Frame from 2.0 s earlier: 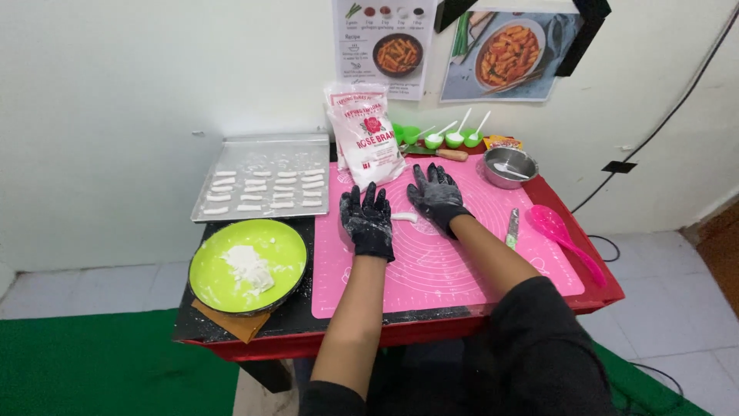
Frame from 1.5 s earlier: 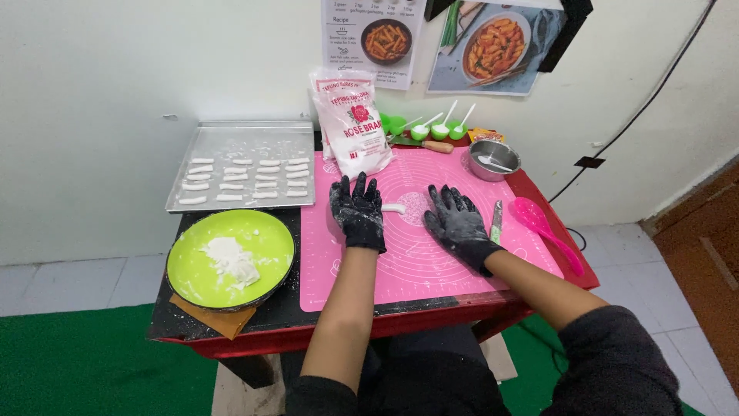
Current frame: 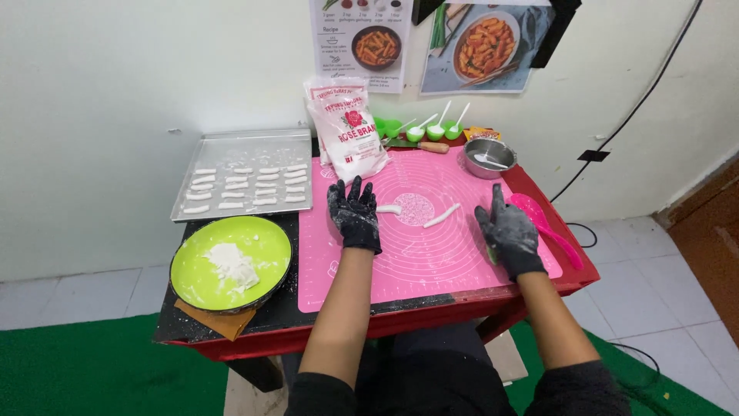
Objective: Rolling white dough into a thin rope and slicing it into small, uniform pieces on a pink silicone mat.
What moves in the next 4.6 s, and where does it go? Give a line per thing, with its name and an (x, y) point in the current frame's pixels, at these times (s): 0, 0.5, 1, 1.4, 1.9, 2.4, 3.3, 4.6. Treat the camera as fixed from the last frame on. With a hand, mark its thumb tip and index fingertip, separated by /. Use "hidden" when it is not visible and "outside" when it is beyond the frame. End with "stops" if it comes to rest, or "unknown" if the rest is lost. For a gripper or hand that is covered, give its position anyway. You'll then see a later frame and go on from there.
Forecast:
knife with green handle: (492, 252) (490, 216) (486, 206) (460, 213) (456, 223) (455, 223) (457, 227) (451, 228)
long white dough piece: (442, 216) (442, 216) (442, 216) (442, 216) (442, 216) (442, 216) (442, 216) (429, 223)
right hand: (469, 211)/(490, 188) (482, 228)/(494, 224) (487, 224)/(491, 229) (468, 237)/(470, 229) (468, 243)/(469, 230) (467, 243)/(469, 230) stops

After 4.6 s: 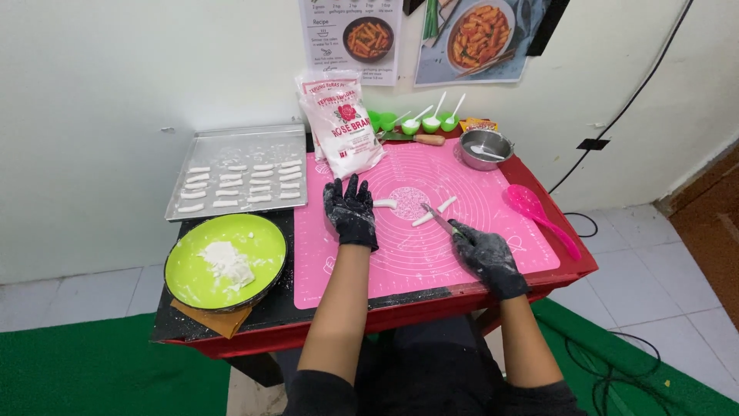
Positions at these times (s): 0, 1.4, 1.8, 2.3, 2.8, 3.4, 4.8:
knife with green handle: (443, 223) (467, 205) (459, 207) (461, 208) (462, 209) (461, 211) (485, 199)
right hand: (456, 240)/(456, 225) (477, 222)/(483, 211) (467, 224)/(474, 212) (469, 225)/(475, 215) (468, 226)/(474, 216) (468, 226)/(474, 217) (492, 210)/(497, 205)

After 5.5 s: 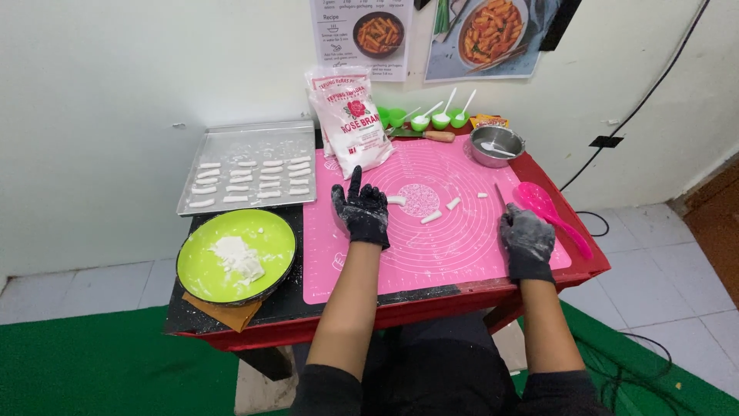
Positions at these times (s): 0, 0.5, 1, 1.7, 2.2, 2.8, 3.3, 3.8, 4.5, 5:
knife with green handle: (502, 202) (499, 202) (501, 202) (445, 229) (440, 233) (438, 234) (469, 209) (501, 210) (449, 220) (452, 208)
tiny white dough offcut: hidden hidden hidden hidden (425, 222) (425, 222) (457, 195) (491, 196) hidden hidden
left hand: (337, 184)/(358, 171) (337, 184)/(358, 173) (341, 184)/(363, 172) (339, 183)/(361, 170) (340, 185)/(363, 170) (340, 184)/(362, 172) (341, 180)/(364, 167) (341, 178)/(368, 162) (433, 199)/(430, 201) (425, 194)/(426, 188)
right hand: (505, 214)/(508, 204) (447, 215)/(432, 203) (499, 217)/(508, 206) (454, 249)/(457, 235) (449, 254)/(449, 239) (450, 254)/(446, 239) (474, 234)/(479, 222) (508, 221)/(510, 208) (461, 235)/(461, 220) (465, 226)/(468, 211)

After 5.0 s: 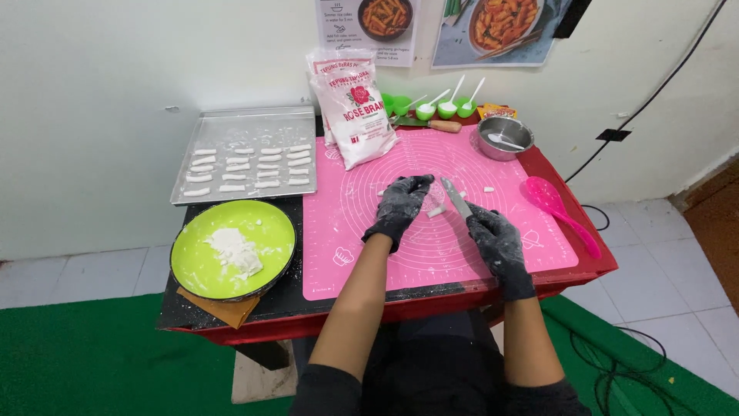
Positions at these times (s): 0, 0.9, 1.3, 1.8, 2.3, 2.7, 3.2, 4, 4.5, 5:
knife with green handle: (458, 202) (524, 220) stops
long white dough piece: (435, 211) (435, 211) (435, 211) (437, 212) (438, 212) (436, 214) (443, 223) (445, 226) (461, 198) (353, 113)
left hand: (430, 186)/(431, 180) (394, 177)/(383, 162) (390, 175)/(378, 164) (390, 177)/(378, 164) (393, 176)/(379, 162) (393, 177)/(379, 163) (394, 177)/(380, 163) (394, 177)/(383, 167) (402, 182)/(387, 166) (414, 193)/(406, 191)
right hand: (471, 221)/(475, 206) (522, 208)/(527, 196) (451, 211)/(439, 196) (444, 211)/(436, 199) (446, 211)/(441, 198) (451, 214)/(427, 205) (462, 221)/(443, 218) (443, 230)/(442, 223) (456, 185)/(455, 178) (344, 100)/(348, 99)

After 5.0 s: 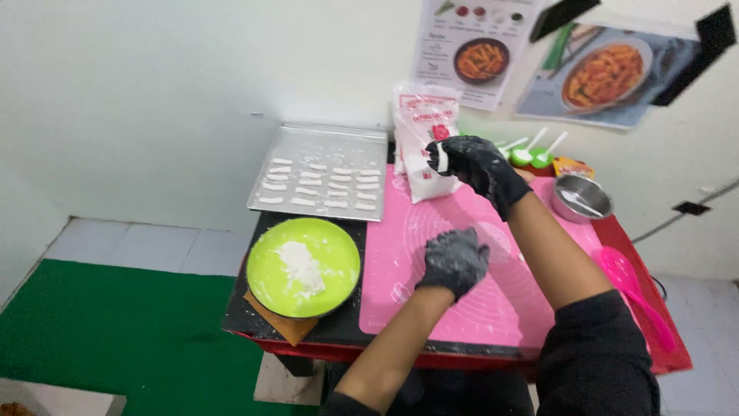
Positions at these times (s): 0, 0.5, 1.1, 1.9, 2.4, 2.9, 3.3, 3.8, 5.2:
long white dough piece: (442, 158) (376, 145) (371, 158) (369, 161) (367, 165) (371, 164) (372, 166) (372, 165) (379, 161)
left hand: (486, 245)/(475, 239) (425, 273)/(434, 254) (415, 276)/(426, 260) (415, 276)/(425, 261) unknown
right hand: (435, 143)/(437, 141) (382, 143)/(374, 147) (380, 153)/(368, 160) (373, 161)/(364, 158) (368, 159)/(366, 163) (377, 155)/(379, 157) (376, 162)/(378, 166) (389, 158)/(390, 161) (589, 234)/(571, 219)

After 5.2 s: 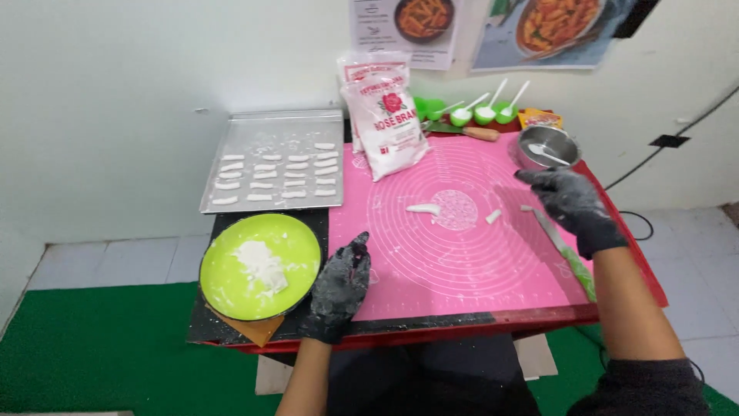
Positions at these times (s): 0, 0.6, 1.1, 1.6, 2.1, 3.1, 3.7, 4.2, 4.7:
short white dough piece: (493, 216) (493, 216) (487, 216) (483, 217) (489, 221) (514, 238) hidden hidden hidden
right hand: (540, 190)/(521, 177) (510, 215)/(485, 198) (485, 212)/(464, 199) (495, 211)/(474, 207) (495, 212)/(484, 215) (535, 247)/(501, 229) (532, 248)/(503, 236) (542, 252)/(506, 236) (530, 239)/(525, 217)

